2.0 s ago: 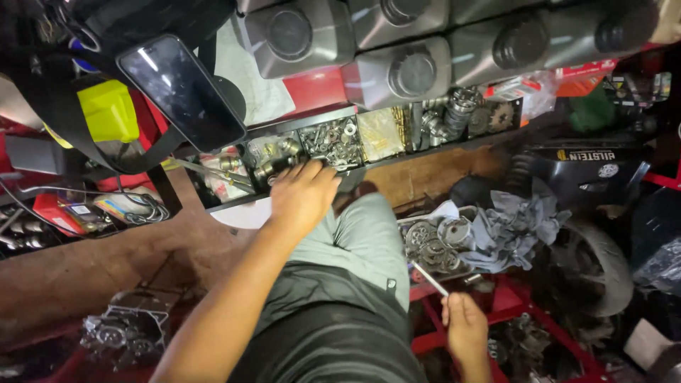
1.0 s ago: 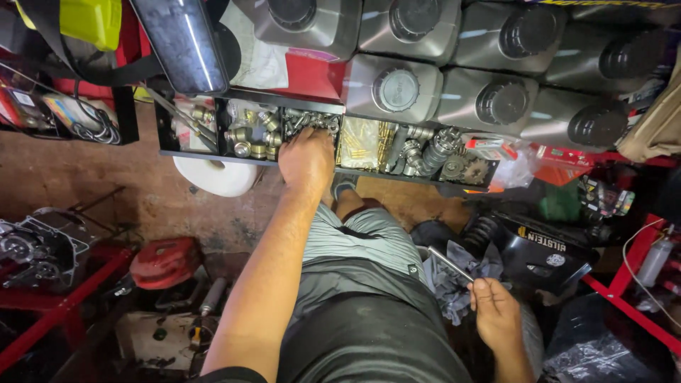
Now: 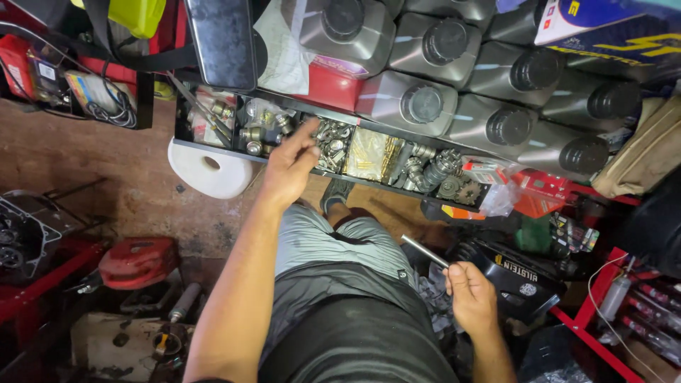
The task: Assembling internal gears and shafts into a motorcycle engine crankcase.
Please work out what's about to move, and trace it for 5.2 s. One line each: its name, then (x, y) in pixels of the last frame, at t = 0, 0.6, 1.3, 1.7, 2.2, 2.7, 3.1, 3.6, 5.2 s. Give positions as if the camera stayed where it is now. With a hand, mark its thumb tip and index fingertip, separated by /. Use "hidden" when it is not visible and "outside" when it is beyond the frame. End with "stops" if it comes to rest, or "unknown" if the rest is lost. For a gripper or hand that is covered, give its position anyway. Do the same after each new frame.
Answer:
slim steel shaft: (428, 253) (382, 233) (313, 237) (191, 225) outside hidden hidden hidden hidden
left hand: (318, 152)/(317, 119) (331, 219)/(330, 210) (268, 260)/(267, 250) (83, 327)/(83, 318) outside outside outside outside outside
right hand: (455, 267)/(445, 276) (413, 240)/(403, 250) (357, 222)/(355, 228) (246, 164)/(263, 174) (20, 365)/(28, 355) outside outside outside unknown

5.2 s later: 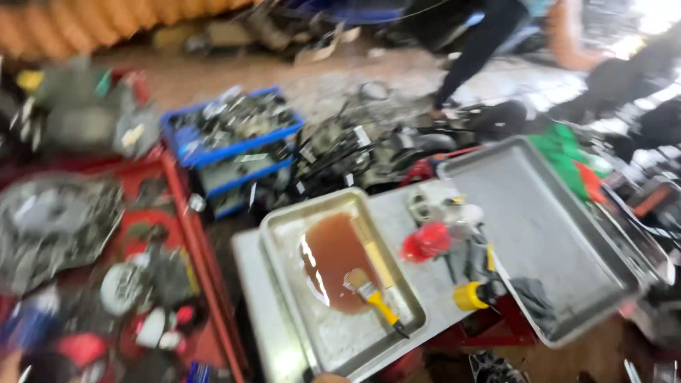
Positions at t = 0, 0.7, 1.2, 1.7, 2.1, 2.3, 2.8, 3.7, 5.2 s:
black jar of red grease: hidden hidden hidden (245, 360) outside outside outside outside outside

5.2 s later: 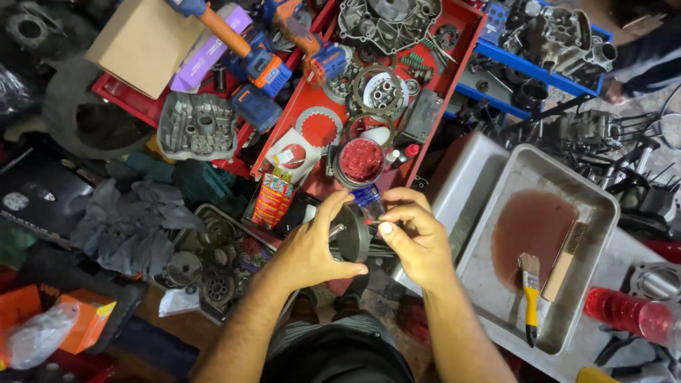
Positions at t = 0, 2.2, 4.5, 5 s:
slim steel shaft: (336, 231) (394, 265) hidden outside
round black jar lid: (353, 234) hidden (415, 199) (415, 199)
left hand: (360, 273)/(346, 190) (388, 234)/(410, 243) outside/(568, 360) (577, 381)/(580, 365)
right hand: (382, 226)/(383, 220) (440, 358)/(431, 350) unknown

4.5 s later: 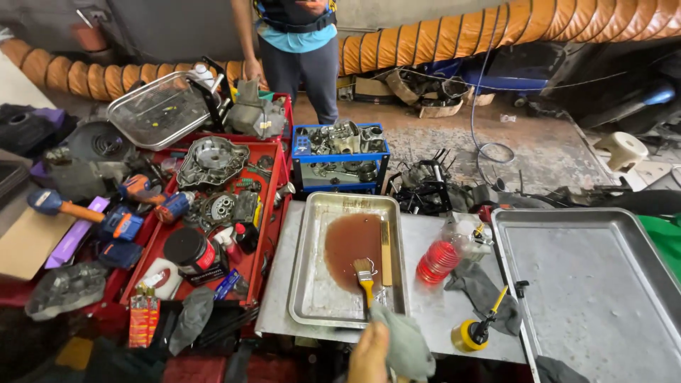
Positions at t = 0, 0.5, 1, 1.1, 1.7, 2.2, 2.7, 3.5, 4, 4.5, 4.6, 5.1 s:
slim steel shaft: hidden (379, 365) hidden hidden hidden (376, 301) (402, 352) outside (410, 381) (411, 376) outside outside
small metal spring: hidden hidden hidden hidden hidden outside (464, 379) (422, 374) (436, 376) (452, 379) (452, 382) outside
grey-green rag: (404, 343) (394, 353) (368, 372) (382, 364) (393, 339) (401, 364) outside outside outside outside outside outside
left hand: (381, 326)/(382, 317) (363, 320)/(375, 311) (330, 313)/(350, 315) (345, 315)/(355, 311) (373, 309)/(376, 301) (378, 320)/(388, 316) (393, 367)/(404, 350) outside outside outside/(418, 367) outside/(414, 380) outside

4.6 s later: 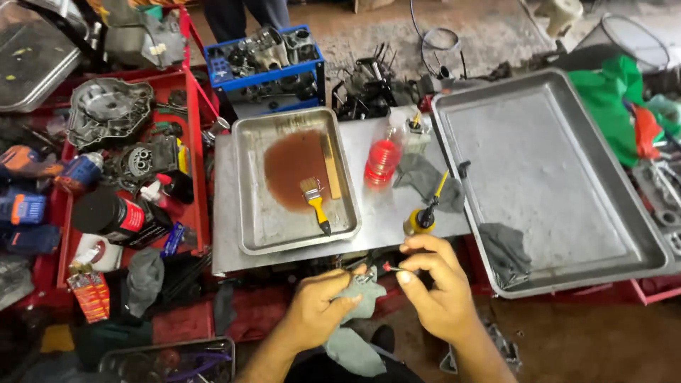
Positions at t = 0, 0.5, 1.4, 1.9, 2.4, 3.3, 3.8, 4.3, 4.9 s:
slim steel shaft: (362, 279) (368, 283) (377, 285) (375, 271) (376, 270) (350, 218) (351, 208) (343, 201) (364, 197)
small metal spring: (393, 268) (385, 279) (388, 287) (384, 274) (386, 274) hidden hidden hidden hidden
grey-green rag: (356, 317) (352, 317) (358, 319) (363, 295) (365, 294) (366, 252) (371, 250) (370, 258) (390, 259)
left hand: (359, 295)/(363, 275) (362, 303)/(356, 288) (367, 307)/(363, 288) (370, 294)/(363, 279) (370, 293)/(364, 276) (355, 231)/(356, 215) (342, 212)/(361, 210) (337, 212)/(339, 191) (362, 207)/(378, 205)
right hand: (403, 274)/(403, 270) (397, 282)/(395, 277) (399, 285)/(393, 281) (398, 276)/(390, 264) (401, 277)/(390, 260) (372, 281)/(367, 256) (383, 275)/(380, 272) (391, 282)/(393, 288) (399, 286)/(398, 277)

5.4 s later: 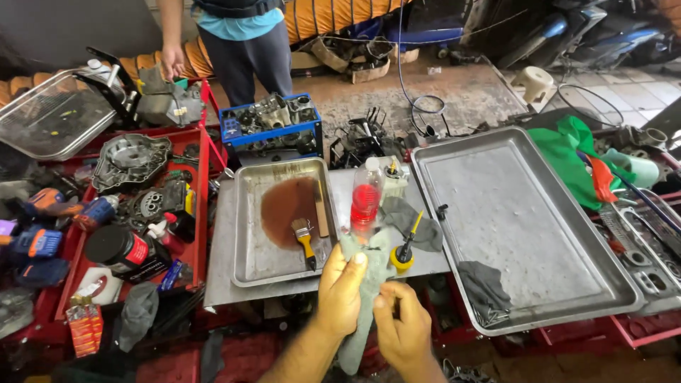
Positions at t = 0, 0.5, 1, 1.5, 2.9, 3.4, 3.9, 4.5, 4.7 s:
slim steel shaft: (362, 243) (372, 260) (369, 263) (372, 270) (386, 354) (416, 376) outside outside outside
grey-green rag: (365, 293) (380, 283) (379, 304) (381, 319) outside outside outside outside outside
left hand: (361, 255)/(368, 243) (364, 265)/(376, 244) (354, 258)/(385, 265) (365, 267)/(388, 267) (402, 375)/(395, 362) outside/(415, 378) (382, 366)/(378, 379) outside outside
right hand: (383, 301)/(384, 289) (378, 296)/(374, 302) (389, 301)/(368, 293) (394, 300)/(376, 306) (420, 362)/(403, 354) unknown

